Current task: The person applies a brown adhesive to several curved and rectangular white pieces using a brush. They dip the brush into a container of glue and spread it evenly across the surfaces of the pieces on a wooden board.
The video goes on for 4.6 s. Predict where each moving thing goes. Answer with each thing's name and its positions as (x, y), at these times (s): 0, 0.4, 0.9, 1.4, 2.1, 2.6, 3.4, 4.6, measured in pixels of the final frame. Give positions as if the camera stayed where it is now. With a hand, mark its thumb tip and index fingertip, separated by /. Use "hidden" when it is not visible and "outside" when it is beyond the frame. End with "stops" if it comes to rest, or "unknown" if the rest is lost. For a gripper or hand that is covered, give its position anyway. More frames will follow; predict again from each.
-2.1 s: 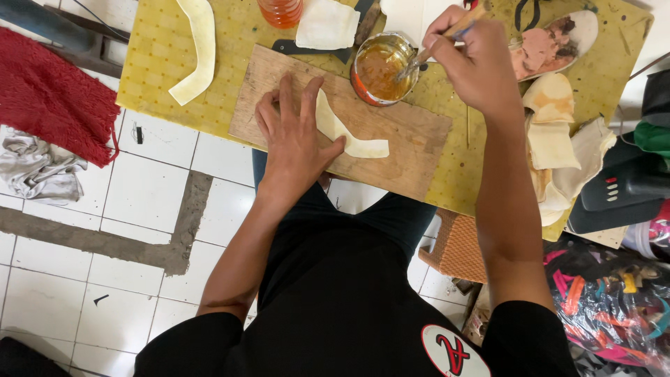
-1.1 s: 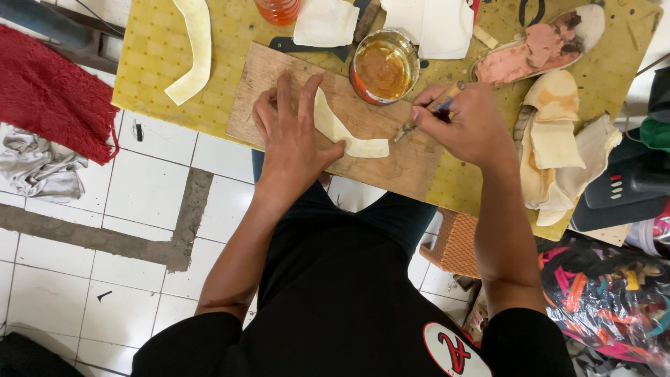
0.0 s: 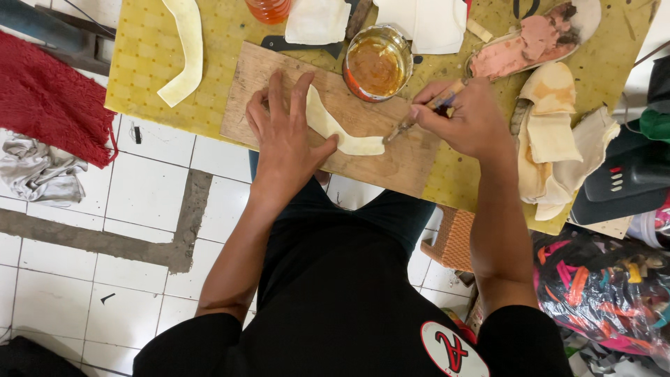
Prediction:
wooden-handled glue brush: (424, 112) (425, 91) (437, 46) (402, 116) (402, 108) (433, 53) (422, 62) (366, 99)
left hand: (335, 136)/(312, 75) (318, 129)/(300, 73) (303, 123)/(287, 65) (304, 124)/(283, 64) (304, 124)/(284, 62) (300, 120)/(281, 63) (293, 114)/(277, 63) (295, 120)/(284, 67)
right hand: (410, 108)/(411, 114) (409, 87)/(405, 99) (424, 38)/(430, 73) (391, 110)/(390, 118) (385, 108)/(382, 111) (424, 44)/(420, 53) (425, 42)/(408, 64) (351, 94)/(355, 106)

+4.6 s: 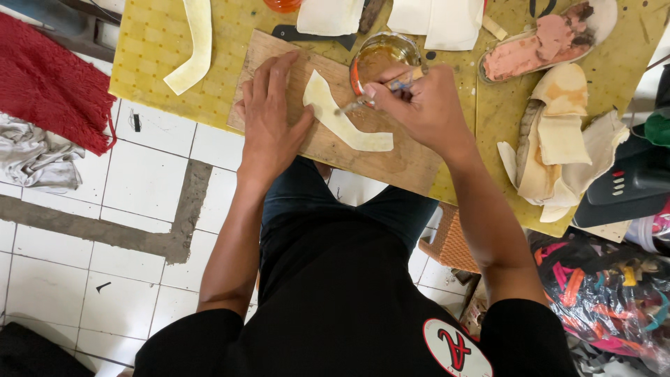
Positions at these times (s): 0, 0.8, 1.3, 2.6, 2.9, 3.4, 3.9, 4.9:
wooden-handled glue brush: (381, 92) (388, 101) (437, 118) (490, 146) (458, 101) (486, 54) (529, 121) (482, 79)
curved white strip: (341, 126) (341, 126) (342, 129) (221, 14) stops
open can of glue: (385, 66) (385, 66) (385, 66) (385, 66) (385, 66) (420, 79) (428, 71) (428, 71)
curved black strip: (313, 37) (313, 37) (313, 37) (313, 37) (313, 37) (348, 51) (306, 117) (371, 131)
left hand: (307, 111)/(298, 56) (305, 111)/(305, 63) (306, 113)/(311, 89) unknown
right hand: (367, 87)/(370, 99) (375, 98)/(391, 114) (429, 106)/(424, 115) (513, 148)/(488, 137) (400, 124)/(433, 104) (396, 105)/(448, 79) (512, 124)/(511, 110) (487, 78)/(473, 91)

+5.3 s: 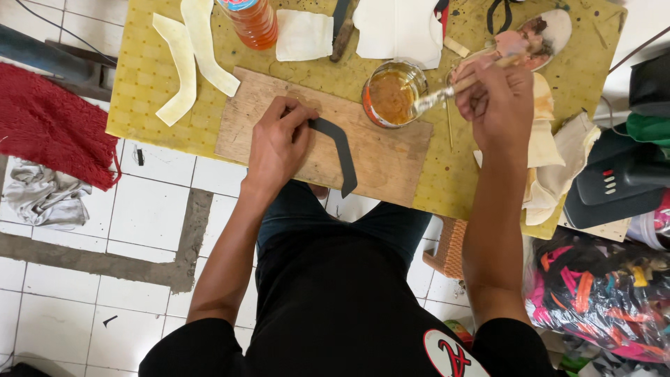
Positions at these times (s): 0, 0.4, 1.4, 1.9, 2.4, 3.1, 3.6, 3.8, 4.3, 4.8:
wooden-handled glue brush: (466, 83) (405, 108) (338, 107) (347, 99) (342, 100) (377, 132) (368, 124) (338, 111) (376, 137) (365, 110)
left hand: (304, 121)/(316, 114) (304, 123)/(312, 111) (288, 112)/(293, 88) (268, 107)/(270, 78) (272, 109)/(274, 78) (274, 107)/(275, 78) (275, 107)/(275, 78) (274, 108)/(275, 80) (278, 105)/(278, 78) (280, 110)/(283, 76)
right hand: (469, 64)/(454, 87) (400, 108)/(396, 104) (335, 111)/(324, 112) (341, 106)/(328, 106) (332, 106)/(326, 107) (369, 136)/(365, 138) (351, 128)/(347, 126) (329, 118)/(324, 116) (366, 139)/(359, 136) (352, 115)/(345, 116)

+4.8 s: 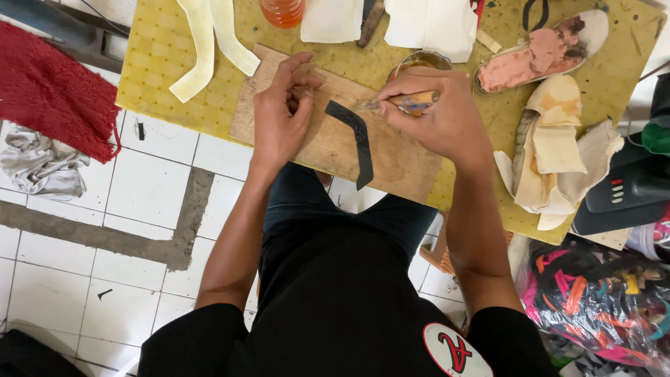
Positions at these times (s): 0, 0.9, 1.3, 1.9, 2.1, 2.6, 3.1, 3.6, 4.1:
wooden-handled glue brush: (398, 102) (384, 110) (396, 117) (416, 129) (379, 114) (410, 148) (471, 110) (477, 107) (515, 82)
curved black strip: (362, 141) (362, 141) (362, 141) (362, 141) (362, 141) (362, 141) (362, 141) (366, 140) (375, 60)
left hand: (304, 95)/(311, 58) (304, 101)/(314, 58) (306, 101)/(318, 61) (308, 104)/(324, 68) (309, 100)/(322, 65) (311, 104)/(327, 72) (371, 175)/(357, 164) (370, 178)/(377, 192) (373, 113)/(383, 129)
right hand: (383, 106)/(376, 106) (374, 113)/(369, 109) (385, 120)/(380, 116) (399, 132)/(396, 130) (368, 123)/(364, 111) (394, 147)/(390, 150) (460, 104)/(459, 100) (466, 101)/(458, 101) (503, 74)/(492, 81)

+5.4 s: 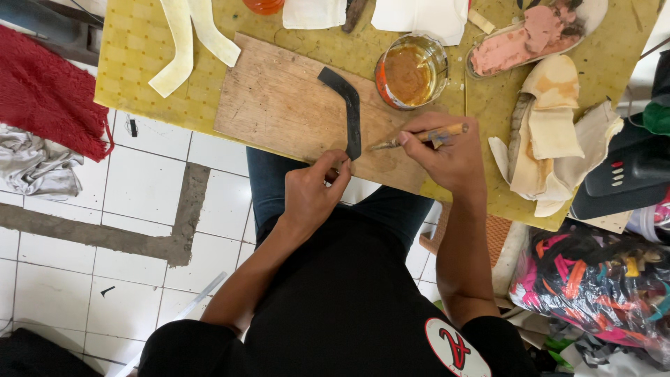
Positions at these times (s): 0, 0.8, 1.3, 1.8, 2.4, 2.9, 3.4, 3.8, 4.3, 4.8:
wooden-handled glue brush: (417, 137) (466, 86) (478, 67) (410, 146) (412, 155) (394, 172) (401, 132) (397, 139) (420, 122) (411, 143)
left hand: (345, 163)/(347, 158) (342, 165)/(339, 164) (342, 165)/(340, 161) (340, 164)/(343, 160) (340, 165)/(332, 157) (316, 162)/(318, 153) (317, 164)/(316, 148) (317, 164)/(316, 147) (318, 162)/(317, 144) (300, 122)/(303, 102)
right hand: (397, 129)/(396, 131) (451, 86)/(446, 85) (466, 71)/(455, 75) (396, 142)/(394, 144) (392, 147)/(394, 152) (376, 163)/(378, 165) (387, 125)/(387, 125) (384, 134)/(387, 133) (398, 115)/(400, 118) (393, 136)/(393, 144)

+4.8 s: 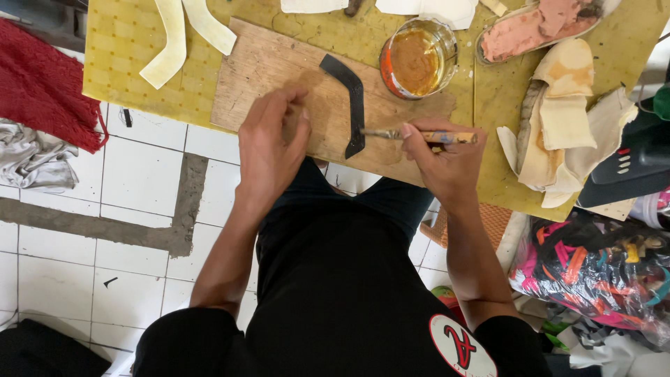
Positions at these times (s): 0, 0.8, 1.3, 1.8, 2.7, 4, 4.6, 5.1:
wooden-handled glue brush: (419, 135) (412, 163) (439, 152) (472, 143) (459, 55) (348, 76) (319, 59) (306, 58)
curved black strip: hidden hidden hidden hidden (260, 118) (293, 108) (293, 101) (292, 93)
left hand: (302, 114)/(305, 92) (319, 61)/(338, 20) unknown
right hand: (400, 128)/(399, 136) (393, 154)/(391, 164) (436, 140)/(427, 147) (471, 131)/(462, 130) (439, 55)/(435, 58) (330, 76)/(326, 67) (298, 56)/(298, 65) (290, 60)/(288, 60)

